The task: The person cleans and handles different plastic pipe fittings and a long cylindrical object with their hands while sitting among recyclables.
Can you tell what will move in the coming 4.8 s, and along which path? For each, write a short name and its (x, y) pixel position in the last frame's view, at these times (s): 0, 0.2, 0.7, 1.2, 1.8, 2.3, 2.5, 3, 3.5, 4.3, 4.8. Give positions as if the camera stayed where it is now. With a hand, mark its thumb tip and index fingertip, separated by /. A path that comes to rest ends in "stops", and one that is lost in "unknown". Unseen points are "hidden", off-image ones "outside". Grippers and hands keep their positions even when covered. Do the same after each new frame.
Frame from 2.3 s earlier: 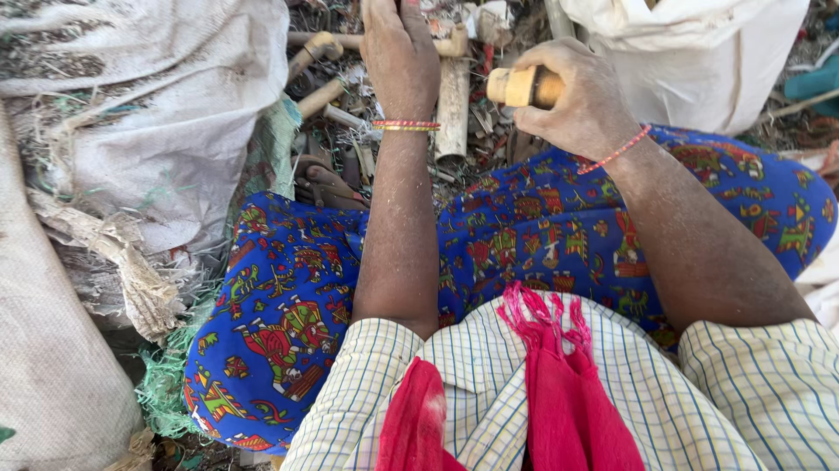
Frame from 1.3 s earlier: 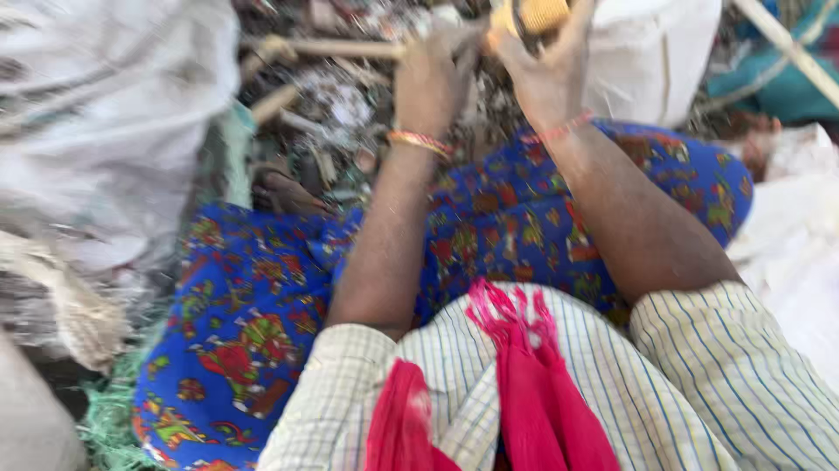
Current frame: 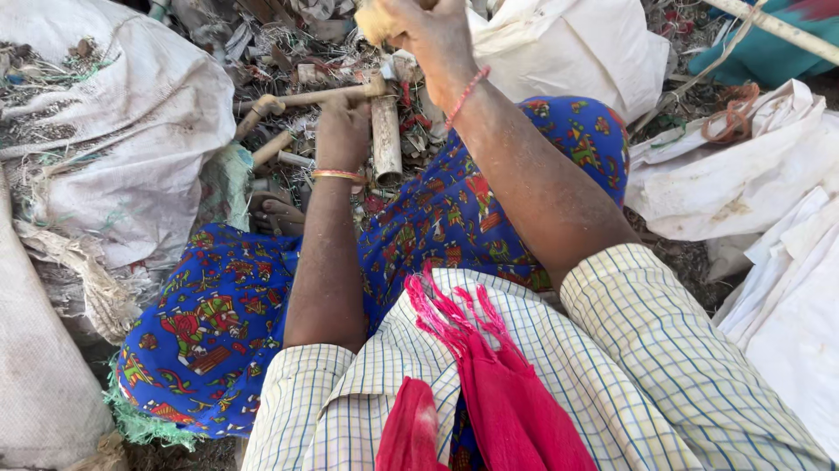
tan threaded plastic pipe fitting: (380, 20) (366, 25) (376, 35) (386, 43) (365, 71) (392, 39) (396, 38) (377, 55) (401, 45) (393, 61) (383, 75)
left hand: (363, 101)/(363, 104) (335, 63)/(348, 58) (359, 72)/(358, 69) (357, 77)/(349, 81) (309, 79)/(301, 83) (342, 70)/(337, 54) (379, 73)/(380, 66) (352, 80)/(357, 84) (260, 93)/(262, 89) (361, 55)/(371, 49) (357, 69)/(353, 69)
right hand: (386, 6)/outside (342, 45)/outside (360, 69)/(377, 78) (357, 66)/(388, 25) (357, 80)/(368, 48) (413, 11)/(401, 13) (421, 12)/(414, 8) (383, 72)/(400, 33) (407, 28)/(406, 30) (399, 36)/(394, 46) (384, 55)/(383, 64)

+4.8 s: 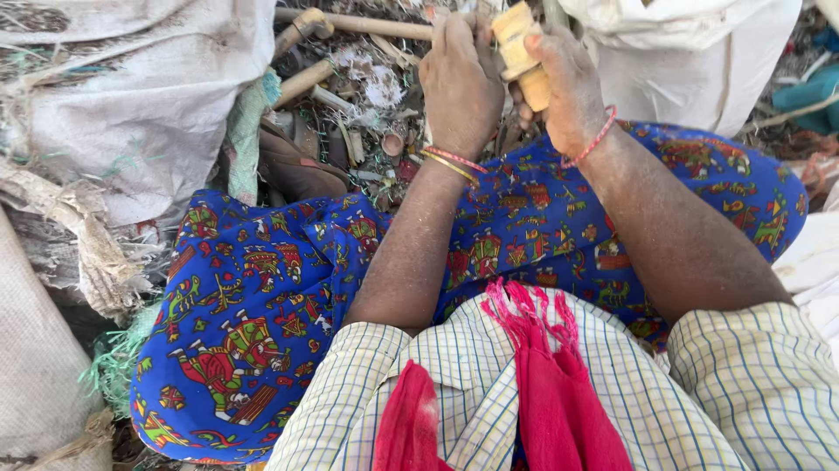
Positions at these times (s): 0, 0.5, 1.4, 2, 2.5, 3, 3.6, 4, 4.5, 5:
tan threaded plastic pipe fitting: (522, 55) (522, 77) (518, 72) (529, 67) (514, 59) (518, 52) (516, 57) (516, 69) (512, 68) (512, 58)
left hand: (485, 34)/(476, 31) (419, 33)/(404, 19) (463, 45)/(451, 51) (478, 44)/(485, 28) (482, 44)/(478, 43) (482, 41)/(482, 31) (491, 43)/(479, 34) (488, 39)/(478, 37) (496, 53)/(482, 40) (476, 40)/(473, 17)
right hand: (542, 34)/(520, 38) (548, 42)/(498, 65) (551, 46)/(505, 46) (573, 34)/(506, 43) (534, 36)/(503, 38) (532, 29)/(513, 39) (531, 28)/(509, 51) (527, 36)/(509, 38) (527, 34)/(509, 39) (530, 29)/(516, 29)

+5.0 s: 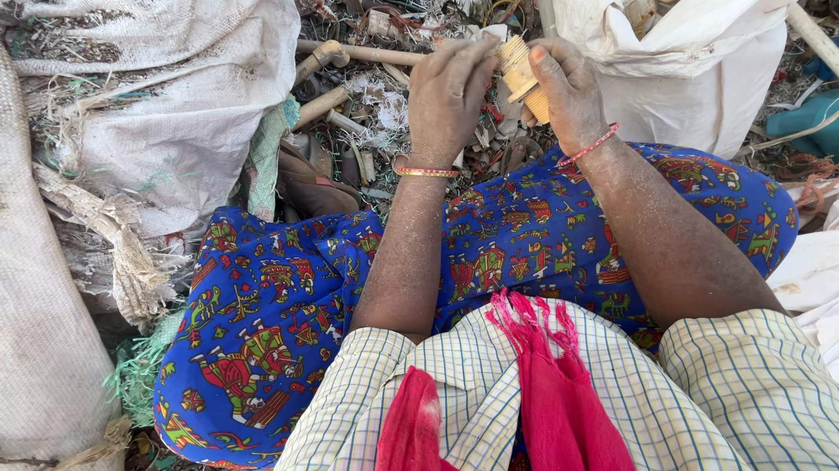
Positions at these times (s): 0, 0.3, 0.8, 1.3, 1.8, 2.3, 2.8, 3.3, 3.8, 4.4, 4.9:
tan threaded plastic pipe fitting: (523, 79) (524, 78) (542, 53) (557, 61) (533, 58) (538, 77) (553, 81) (528, 81) (534, 59) (533, 94) (510, 129)
left hand: (489, 63)/(486, 42) (500, 73)/(497, 58) (495, 68)/(489, 54) (519, 64)/(504, 39) (507, 62)/(502, 61) (470, 66)/(463, 64) (482, 60)/(480, 51) (501, 73)/(495, 75) (507, 62)/(504, 62) (516, 81)/(507, 76) (476, 128)/(463, 130)
right hand: (539, 52)/(526, 53) (534, 55)/(526, 60) (570, 29)/(551, 31) (588, 28)/(552, 33) (526, 65)/(544, 34) (556, 64)/(556, 37) (581, 42)/(540, 47) (548, 52)/(524, 40) (544, 35)/(538, 35) (559, 82)/(529, 49) (525, 130)/(507, 79)

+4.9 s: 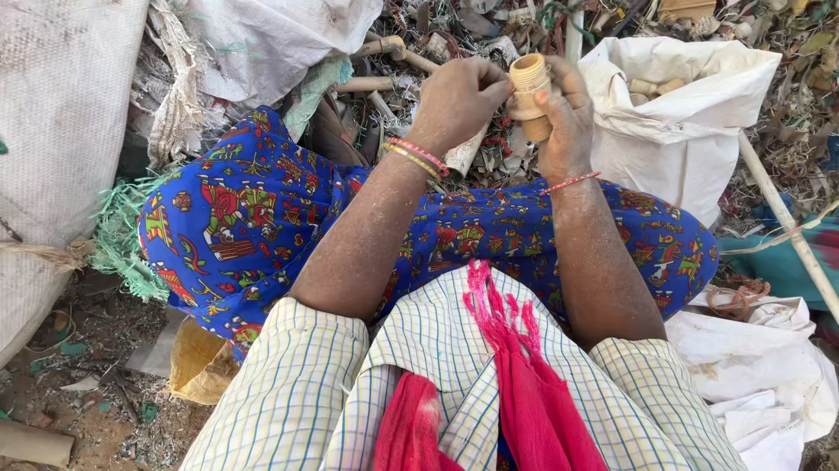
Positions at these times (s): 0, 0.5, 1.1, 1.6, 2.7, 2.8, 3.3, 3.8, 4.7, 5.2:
tan threaded plastic pipe fitting: (531, 97) (519, 98) (509, 85) (513, 80) (515, 83) (521, 85) (509, 95) (526, 82) (505, 83) (511, 89)
left hand: (507, 86)/(496, 90) (486, 73)/(485, 96) (485, 88)/(480, 88) (488, 69)/(481, 72) (465, 50)/(464, 34) (487, 76)/(482, 45) (465, 61)/(454, 60) (438, 63)/(419, 50) (507, 112)/(507, 55) (501, 111)/(513, 60)
right hand: (543, 94)/(542, 59) (525, 98)/(532, 73) (497, 98)/(521, 65) (512, 90)/(529, 58) (502, 113)/(531, 56) (505, 108)/(535, 53) (505, 116)/(518, 63) (527, 91)/(555, 50) (532, 81)/(515, 62) (527, 94)/(519, 59)

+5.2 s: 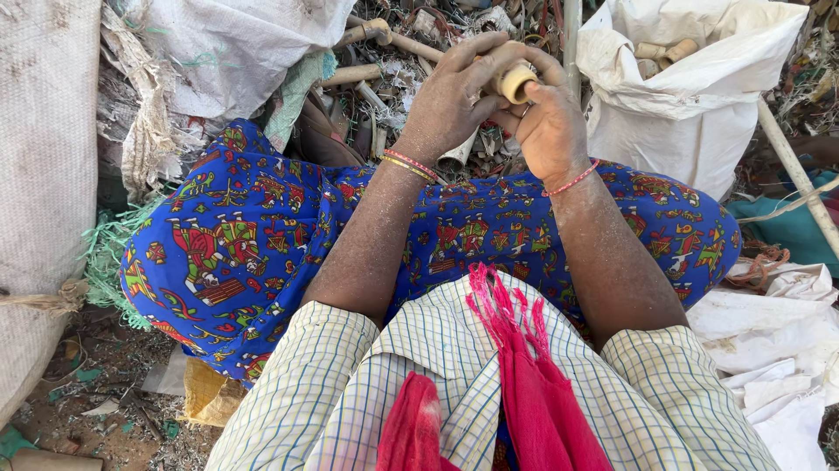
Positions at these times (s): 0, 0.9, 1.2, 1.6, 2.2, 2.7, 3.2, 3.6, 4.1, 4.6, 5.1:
tan threaded plastic pipe fitting: (516, 82) (515, 56) (523, 52) (517, 52) (527, 50) (514, 54) (496, 66) (500, 69) (504, 82) (498, 79) (492, 71)
left hand: (507, 107)/(518, 52) (498, 75)/(490, 65) (484, 55)/(474, 59) (491, 79)/(487, 72) (463, 52)/(462, 64) (509, 88)/(500, 20) (502, 100)/(491, 48) (510, 117)/(492, 34) (528, 110)/(506, 60) (523, 92)/(500, 65) (515, 78)/(496, 67)
right hand: (534, 88)/(523, 50) (525, 86)/(530, 48) (529, 88)/(538, 44) (501, 96)/(537, 50) (500, 97)/(543, 51) (504, 103)/(526, 70) (492, 103)/(536, 59) (524, 85)/(504, 94) (541, 79)/(512, 103) (530, 82)/(512, 92) (532, 72)/(503, 93)

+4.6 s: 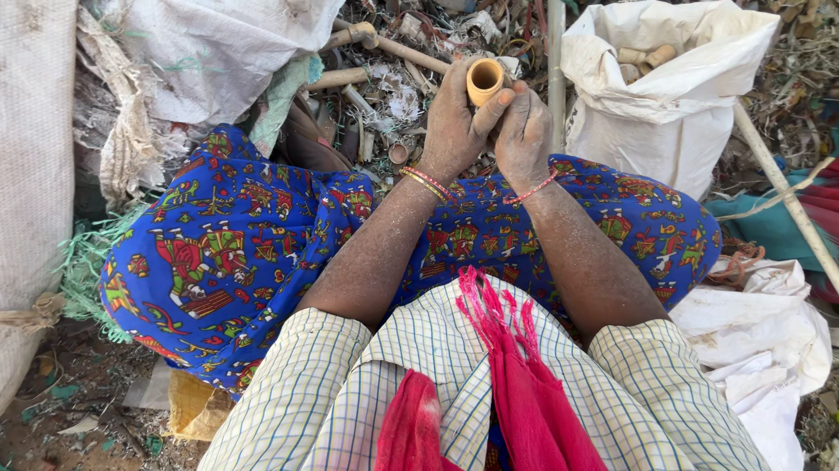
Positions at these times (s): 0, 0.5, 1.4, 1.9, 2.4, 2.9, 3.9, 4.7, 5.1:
left hand: (510, 96)/(487, 68) (502, 82)/(483, 70) (494, 84)/(477, 48) (499, 128)/(480, 61) (482, 90)/(476, 70) (466, 61)/(458, 69) (463, 54)/(454, 74) (499, 100)/(475, 20) (488, 83)/(467, 31)
right hand: (518, 85)/(499, 95) (519, 75)/(491, 96) (506, 89)/(490, 119) (545, 69)/(515, 60) (488, 103)/(485, 69) (467, 101)/(479, 64) (467, 110)/(483, 66) (526, 69)/(502, 68) (489, 87)/(488, 77)

